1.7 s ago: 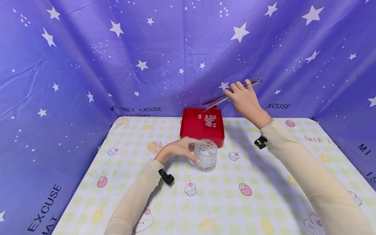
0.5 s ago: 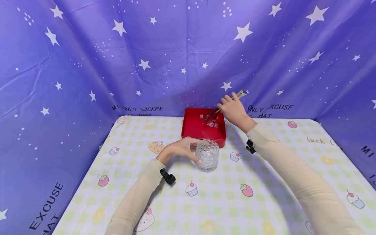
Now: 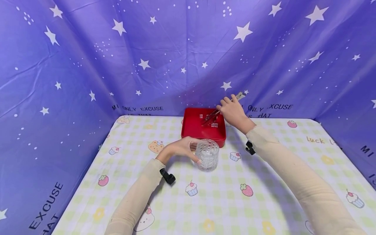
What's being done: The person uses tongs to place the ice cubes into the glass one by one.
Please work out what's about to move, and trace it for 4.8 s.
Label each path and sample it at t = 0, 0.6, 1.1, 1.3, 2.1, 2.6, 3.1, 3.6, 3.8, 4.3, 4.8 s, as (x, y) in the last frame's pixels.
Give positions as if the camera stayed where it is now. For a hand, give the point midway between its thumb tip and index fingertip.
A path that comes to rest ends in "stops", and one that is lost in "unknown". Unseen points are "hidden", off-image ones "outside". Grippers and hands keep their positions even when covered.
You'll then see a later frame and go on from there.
metal tongs: (224, 108) (222, 111) (223, 111) (224, 112) (222, 114) (223, 111) (228, 102) (235, 101) (234, 106) (233, 121) (232, 127)
small clear ice cube: hidden hidden hidden hidden hidden (203, 122) (203, 107) hidden hidden hidden hidden
right hand: (225, 108) (225, 110) (225, 112) (226, 112) (225, 114) (226, 110) (234, 101) (241, 100) (240, 105) (239, 121) (238, 127)

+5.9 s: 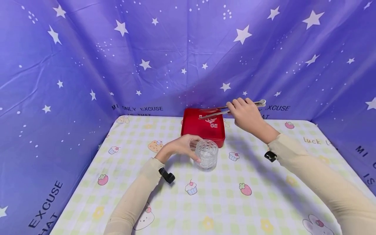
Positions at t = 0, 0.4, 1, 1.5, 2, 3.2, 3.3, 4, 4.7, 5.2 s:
metal tongs: (232, 109) (231, 107) (228, 110) (227, 110) (227, 111) (224, 111) (223, 111) (220, 113) stops
right hand: (235, 108) (236, 107) (234, 110) (233, 111) (233, 112) (229, 111) (228, 111) (224, 113) (227, 116) (226, 116)

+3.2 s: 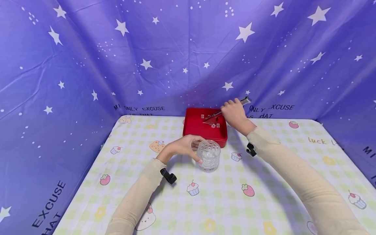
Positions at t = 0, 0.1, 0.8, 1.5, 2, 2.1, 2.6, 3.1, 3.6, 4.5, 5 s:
metal tongs: (227, 110) (226, 111) (223, 113) (225, 114) (224, 115) (224, 115) (226, 110) (236, 101) (243, 104) (236, 124) (234, 129)
small clear ice cube: hidden hidden hidden (207, 124) (206, 124) (206, 124) (205, 118) (210, 106) hidden hidden hidden
right hand: (231, 110) (230, 110) (227, 113) (229, 115) (228, 116) (228, 116) (230, 110) (240, 100) (247, 102) (241, 124) (240, 130)

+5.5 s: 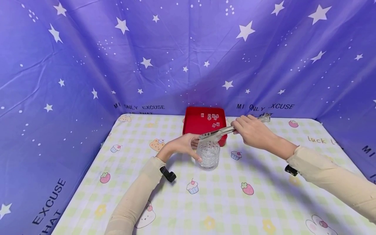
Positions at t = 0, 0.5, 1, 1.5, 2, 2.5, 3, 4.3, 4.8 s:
metal tongs: (234, 128) (234, 112) (231, 101) (228, 104) (227, 106) (225, 107) (224, 107) (226, 109) (228, 105)
right hand: (239, 128) (238, 110) (235, 100) (232, 104) (232, 106) (230, 107) (228, 109) (229, 110) (232, 105)

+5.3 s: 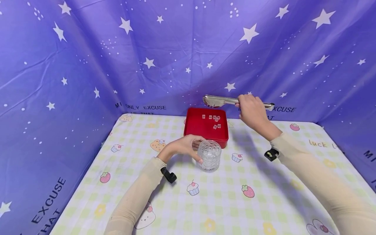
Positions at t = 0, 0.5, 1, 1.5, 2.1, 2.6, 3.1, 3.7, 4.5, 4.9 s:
metal tongs: (238, 102) (242, 113) (240, 127) (239, 135) (237, 135) (236, 113) (229, 105) (224, 106) (221, 109) (221, 110)
right hand: (246, 103) (248, 111) (246, 125) (243, 134) (243, 134) (241, 112) (233, 105) (228, 107) (226, 110) (226, 110)

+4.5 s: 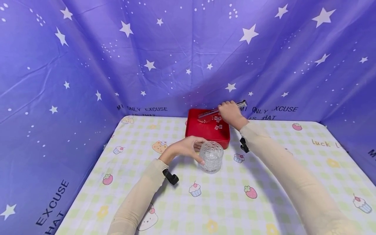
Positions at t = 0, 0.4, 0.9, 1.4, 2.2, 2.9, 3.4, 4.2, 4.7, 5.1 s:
metal tongs: (222, 110) (222, 111) (223, 109) (231, 101) (240, 114) (239, 128) (238, 132) (238, 125) (237, 110) (235, 112)
small clear ice cube: (204, 119) (204, 120) (204, 117) (207, 105) hidden hidden hidden hidden hidden hidden
right hand: (227, 110) (227, 111) (228, 110) (237, 102) (246, 113) (244, 127) (245, 131) (243, 123) (241, 112) (242, 115)

